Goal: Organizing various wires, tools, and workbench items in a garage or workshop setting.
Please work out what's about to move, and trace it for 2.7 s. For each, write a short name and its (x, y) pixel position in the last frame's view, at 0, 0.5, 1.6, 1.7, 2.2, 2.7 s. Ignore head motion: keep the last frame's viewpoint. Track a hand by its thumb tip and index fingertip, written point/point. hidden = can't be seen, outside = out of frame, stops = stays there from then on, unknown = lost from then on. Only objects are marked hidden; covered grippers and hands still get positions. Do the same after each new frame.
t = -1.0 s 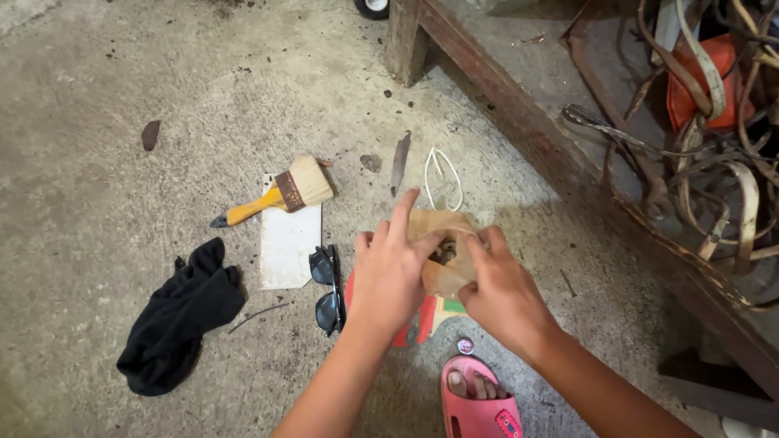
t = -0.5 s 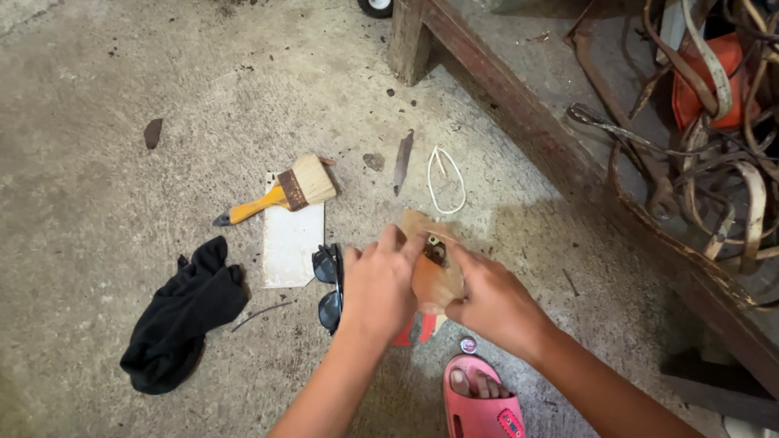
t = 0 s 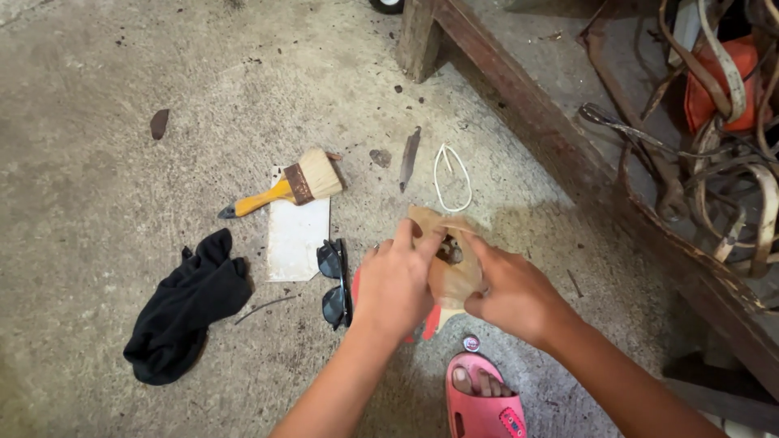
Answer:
small brown paper bag: (450, 255) (447, 264) (453, 213) (444, 227) (385, 329) (373, 326)
left hand: (422, 281)/(440, 229) (422, 294)/(436, 227) (457, 231)/(444, 173) (451, 240)/(442, 179) (335, 371)/(348, 352) (304, 339)/(310, 341)
right hand: (470, 302)/(466, 229) (472, 305)/(457, 245) (457, 219)/(452, 232) (441, 232)/(428, 259) (419, 298)/(411, 286) (415, 281)/(420, 289)

